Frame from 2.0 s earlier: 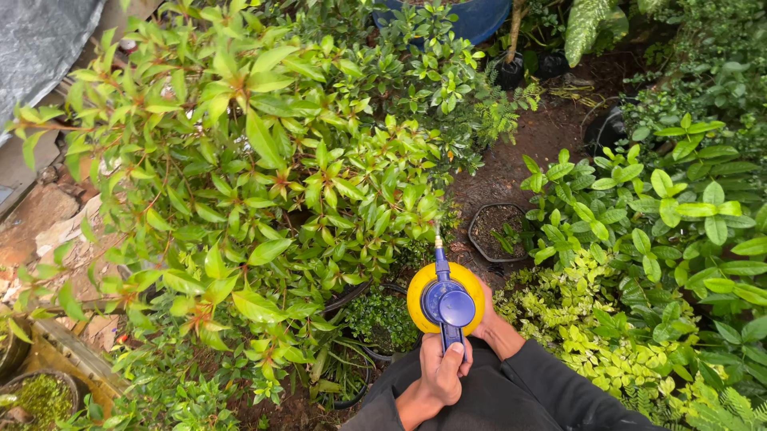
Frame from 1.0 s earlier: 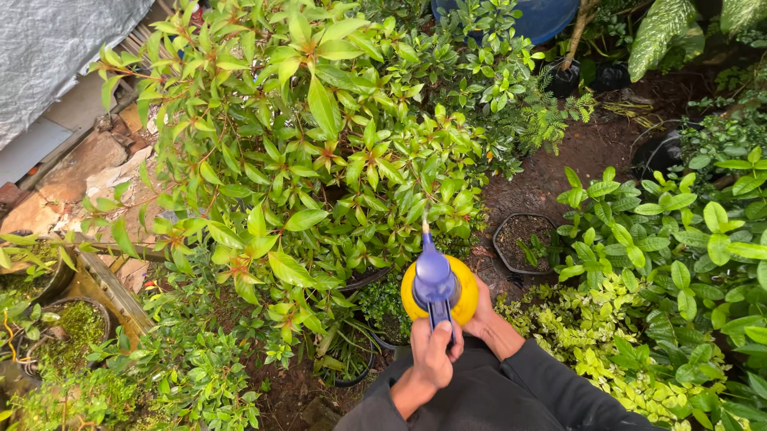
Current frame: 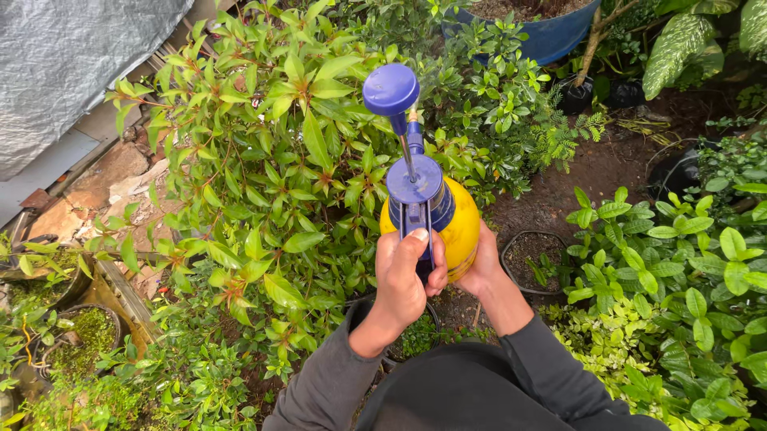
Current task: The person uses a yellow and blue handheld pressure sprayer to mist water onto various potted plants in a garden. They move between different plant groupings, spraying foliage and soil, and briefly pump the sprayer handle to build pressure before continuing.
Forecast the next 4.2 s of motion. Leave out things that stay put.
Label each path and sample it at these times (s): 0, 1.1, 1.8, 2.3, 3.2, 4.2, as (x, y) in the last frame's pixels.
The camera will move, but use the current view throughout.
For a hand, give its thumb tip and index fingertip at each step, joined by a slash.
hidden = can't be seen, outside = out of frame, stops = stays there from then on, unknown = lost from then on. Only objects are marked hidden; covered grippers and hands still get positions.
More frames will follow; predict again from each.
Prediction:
yellow and blue pressure sprayer: (427, 218) (393, 245) (402, 255) (397, 262) (399, 297) (414, 301)
left hand: (419, 232)/(438, 259) (396, 277)/(420, 298) (420, 297)/(437, 327) (416, 314)/(432, 345) (431, 339)/(452, 346) (432, 331)/(450, 349)
right hand: (470, 211)/(435, 206) (427, 226)/(397, 226) (428, 237)/(421, 246) (426, 248)/(418, 258) (410, 253)/(400, 266) (430, 267)/(415, 277)

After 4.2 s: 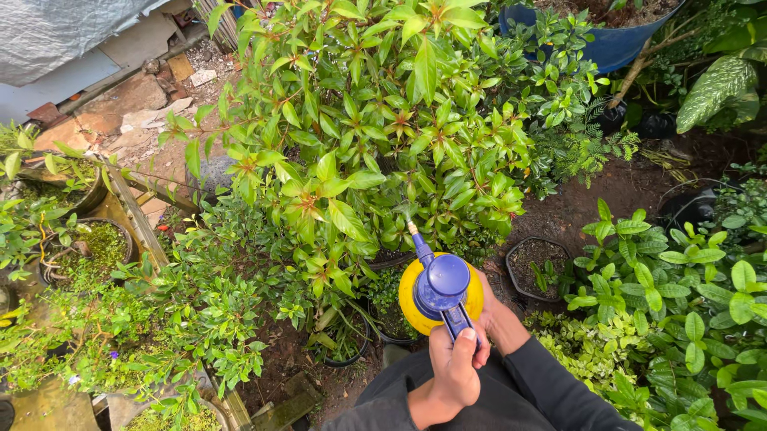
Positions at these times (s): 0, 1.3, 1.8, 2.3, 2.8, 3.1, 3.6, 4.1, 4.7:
yellow and blue pressure sprayer: (440, 295) (443, 303) (426, 309) (424, 307) (454, 299) (465, 302) (507, 311) (544, 311) (566, 300)
left hand: (468, 330)/(481, 350) (465, 343)/(472, 366) (440, 347)/(456, 357) (428, 339)/(444, 350) (467, 338)/(467, 363) (486, 342)/(479, 366) (526, 351)/(514, 374) (575, 347)/(564, 373) (604, 331)/(593, 356)
right hand: (454, 262)/(437, 270) (464, 276)/(445, 280) (447, 277)/(421, 282) (448, 280)/(422, 284) (473, 284)/(453, 285) (483, 299)/(463, 299) (517, 308)/(498, 303) (553, 304)/(536, 298) (573, 298)/(555, 293)

